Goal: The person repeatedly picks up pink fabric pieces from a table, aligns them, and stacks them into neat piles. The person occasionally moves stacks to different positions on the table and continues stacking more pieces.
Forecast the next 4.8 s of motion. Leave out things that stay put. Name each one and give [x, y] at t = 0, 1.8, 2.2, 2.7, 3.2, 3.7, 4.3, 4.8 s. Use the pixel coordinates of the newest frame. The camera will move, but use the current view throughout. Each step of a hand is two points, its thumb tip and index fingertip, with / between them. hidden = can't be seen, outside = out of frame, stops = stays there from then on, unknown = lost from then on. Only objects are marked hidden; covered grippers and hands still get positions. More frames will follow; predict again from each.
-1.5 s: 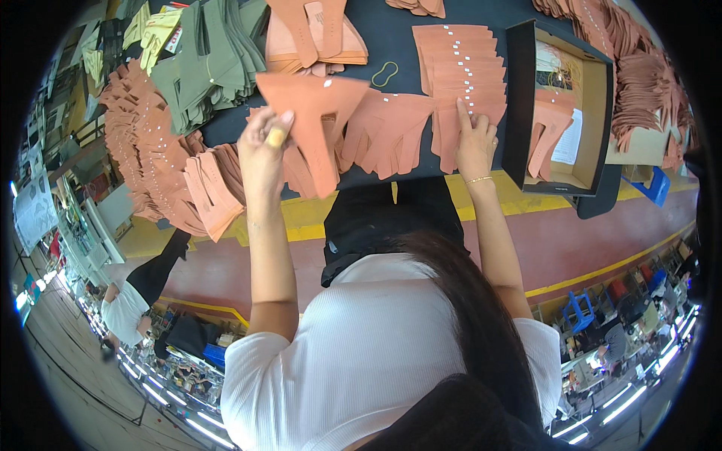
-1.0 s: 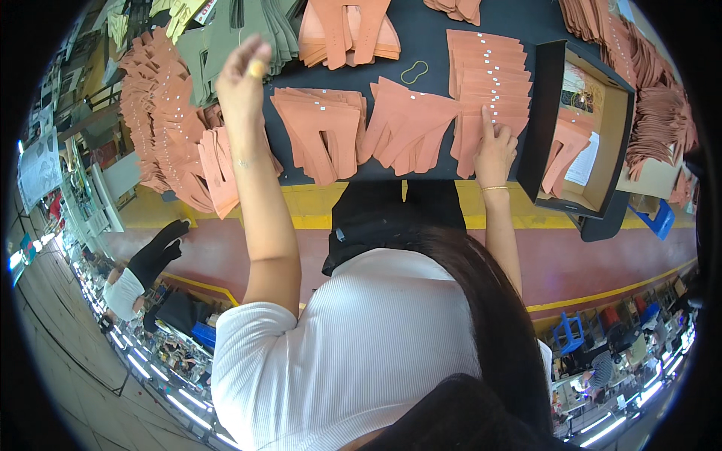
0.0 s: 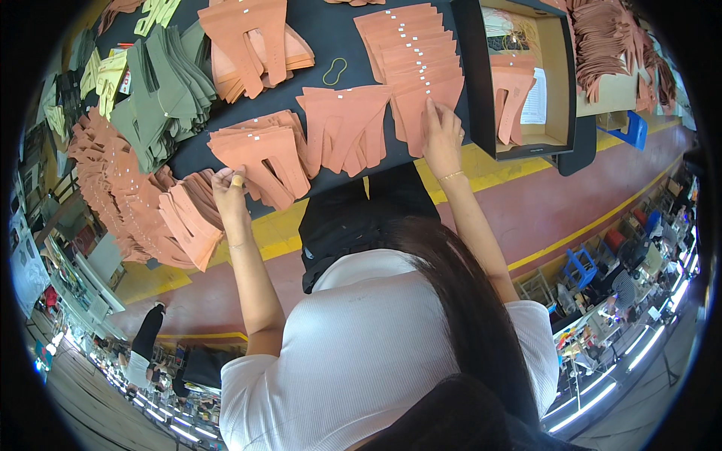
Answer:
pink fabric piece: [259, 154] [337, 124] [345, 126] [350, 125] [337, 121] [337, 121] [337, 121] hidden
pink fabric piece: hidden hidden hidden hidden [417, 53] [411, 46] [411, 111] [337, 131]
left hand: [239, 167]/[233, 166] [317, 99]/[295, 89] [327, 105]/[304, 89] [327, 107]/[308, 89] [403, 71]/[393, 60] [402, 67]/[409, 67] [268, 108]/[262, 94] [243, 159]/[227, 157]
right hand: [431, 128]/[430, 100] [438, 121]/[435, 94] [442, 121]/[434, 93] [440, 117]/[434, 92] [416, 45]/[418, 47] [424, 34]/[424, 32] [433, 92]/[436, 87] [352, 106]/[349, 99]

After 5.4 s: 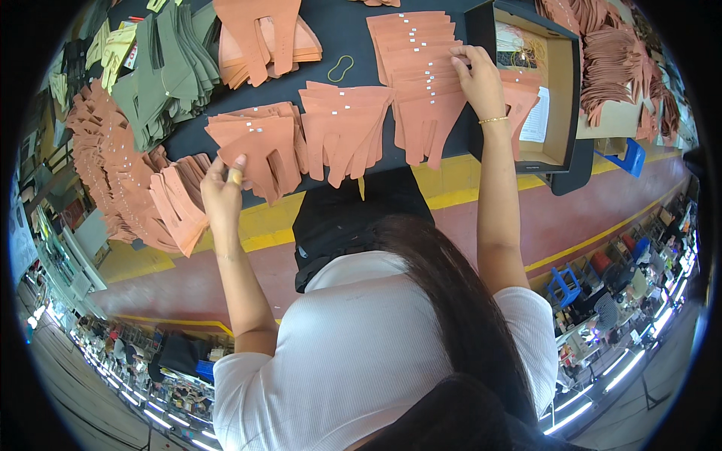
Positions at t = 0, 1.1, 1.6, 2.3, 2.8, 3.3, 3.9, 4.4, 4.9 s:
pink fabric piece: [262, 148] [350, 130] [359, 128] [359, 129] [344, 131] [343, 131] [344, 132] [349, 131] [319, 54]
left hand: [243, 157]/[243, 150] [326, 123]/[319, 89] [351, 132]/[352, 99] [353, 133]/[353, 102] [334, 154]/[312, 127] [340, 150]/[307, 127] [328, 143]/[298, 131] [333, 143]/[302, 121] [284, 72]/[287, 46]
right hand: [455, 59]/[455, 52] [469, 66]/[461, 56] [458, 83]/[452, 74] [457, 100]/[448, 78] [454, 120]/[445, 96] [443, 127]/[442, 98] [432, 125]/[442, 99] stops

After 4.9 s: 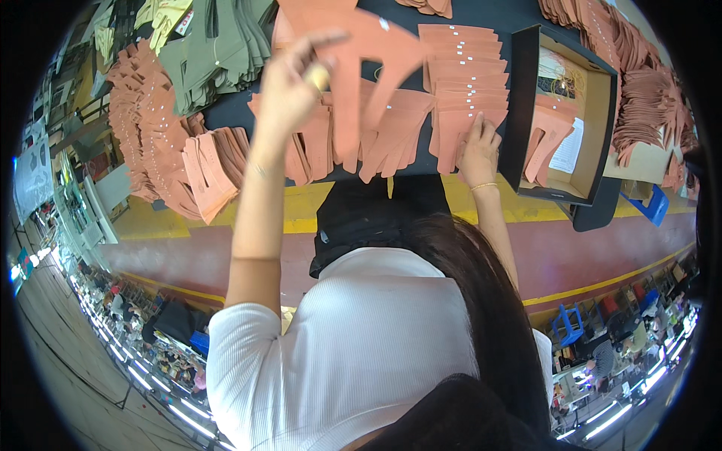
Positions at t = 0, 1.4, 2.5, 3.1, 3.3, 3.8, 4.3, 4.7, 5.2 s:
pink fabric piece: [370, 51] [318, 13] stops
pink fabric piece: [305, 135] [290, 127] [375, 130] [395, 134] stops
left hand: [335, 62]/[341, 38] [277, 132]/[263, 130] [356, 134]/[341, 109] [433, 74]/[431, 54] [438, 62]/[435, 44] [435, 68]/[439, 50] [436, 70]/[438, 50] [437, 47]/[431, 30] [444, 40]/[446, 37]
right hand: [464, 136]/[482, 114] [471, 139]/[482, 114] [483, 121]/[483, 103] [481, 45]/[476, 40] [479, 44]/[473, 40] [480, 51]/[474, 47] [482, 58]/[471, 52] [471, 30]/[466, 26] [471, 24]/[470, 23]

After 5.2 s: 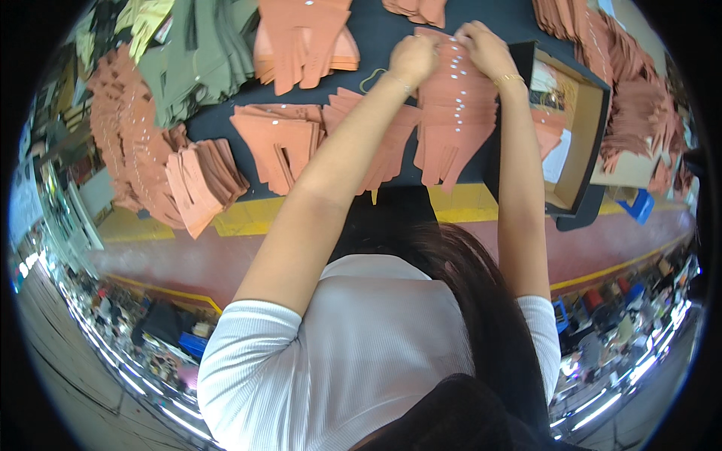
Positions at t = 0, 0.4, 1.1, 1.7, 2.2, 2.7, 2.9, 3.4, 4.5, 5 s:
pink fabric piece: [449, 43] [507, 33] [368, 146] hidden hidden hidden hidden hidden hidden hidden
pink fabric piece: [278, 139] [278, 139] [279, 137] [365, 162] [382, 157] [382, 157] [382, 157] hidden hidden hidden
pink fabric piece: hidden hidden hidden [274, 139] [274, 139] [274, 139] [274, 139] [272, 136] [358, 143] [358, 143]
pink fabric piece: hidden hidden hidden hidden [456, 62] [485, 36] [483, 101] [363, 150] hidden hidden
pink fabric piece: hidden hidden hidden hidden hidden hidden hidden hidden [454, 85] [486, 66]
left hand: [434, 49]/[436, 45] [412, 63]/[411, 44] [258, 133]/[250, 132] [342, 150]/[329, 132] [444, 76]/[440, 63] [442, 72]/[442, 61] [370, 84]/[368, 67] [247, 141]/[238, 132] [434, 122]/[435, 97] [436, 98]/[442, 84]
right hand: [463, 33]/[462, 32] [538, 50]/[533, 40] [399, 127]/[397, 113] [459, 54]/[461, 51] [456, 58]/[460, 57] [506, 31]/[505, 29] [501, 101]/[497, 96] [382, 128]/[379, 123] [462, 77]/[461, 74] [515, 69]/[515, 63]

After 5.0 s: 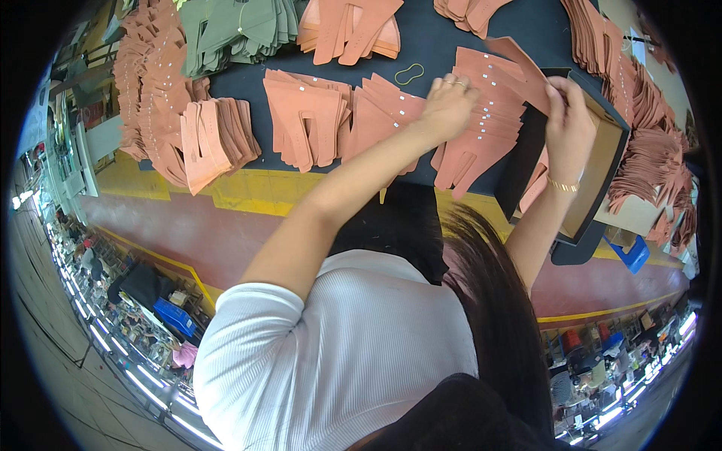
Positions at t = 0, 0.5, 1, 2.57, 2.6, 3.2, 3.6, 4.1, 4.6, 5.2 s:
pink fabric piece: [525, 77] [383, 147] [382, 147] [382, 147] [382, 147] hidden hidden hidden hidden hidden
pink fabric piece: [307, 110] [298, 107] [295, 108] [324, 128] [335, 131] [398, 168] stops
pink fabric piece: hidden hidden hidden hidden hidden [485, 112] [487, 110] [491, 109] [496, 104] [556, 139]
left hand: [465, 103]/[473, 91] [289, 110]/[262, 98] [285, 111]/[267, 102] [306, 133]/[300, 121] [315, 138]/[310, 125] [467, 116]/[473, 105] [474, 107]/[477, 103] [477, 105]/[486, 100] [483, 122]/[482, 117] [428, 89]/[437, 76]
right hand: [548, 87]/[549, 82] [400, 137]/[399, 129] [492, 126]/[492, 118] [492, 112]/[491, 109] [492, 112]/[491, 109] [489, 106]/[492, 107] [490, 106]/[492, 106] [496, 105]/[499, 105] [505, 97]/[508, 98] [571, 154]/[566, 144]

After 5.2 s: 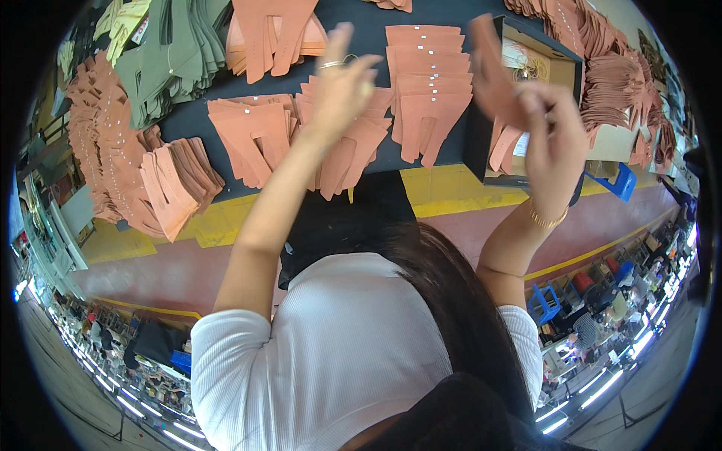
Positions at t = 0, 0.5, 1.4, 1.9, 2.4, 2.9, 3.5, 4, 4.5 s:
pink fabric piece: [500, 85] [339, 142] [341, 145] [341, 145] hidden hidden hidden hidden hidden
pink fabric piece: [253, 130] [249, 131] [255, 129] [267, 139] [326, 136] [326, 136] [326, 136] hidden hidden
pink fabric piece: hidden hidden hidden hidden [433, 63] [437, 58] [456, 91] [345, 136] [345, 136]
pink fabric piece: hidden hidden hidden hidden [253, 134] [253, 134] [253, 134] [255, 134] [281, 151]
left hand: [366, 76]/[371, 61] [246, 138]/[223, 137] [253, 134]/[230, 137] [267, 149]/[269, 152] [404, 106]/[403, 85] [421, 72]/[421, 68] [316, 81]/[316, 62] [235, 140]/[225, 136] [241, 152]/[238, 143]
right hand: [522, 96]/[514, 88] [351, 120]/[351, 118] [445, 62]/[447, 57] [445, 64]/[448, 58] [443, 57]/[441, 55] [449, 52]/[446, 48] [480, 104]/[471, 93] [398, 85]/[392, 72] [430, 55]/[427, 43]

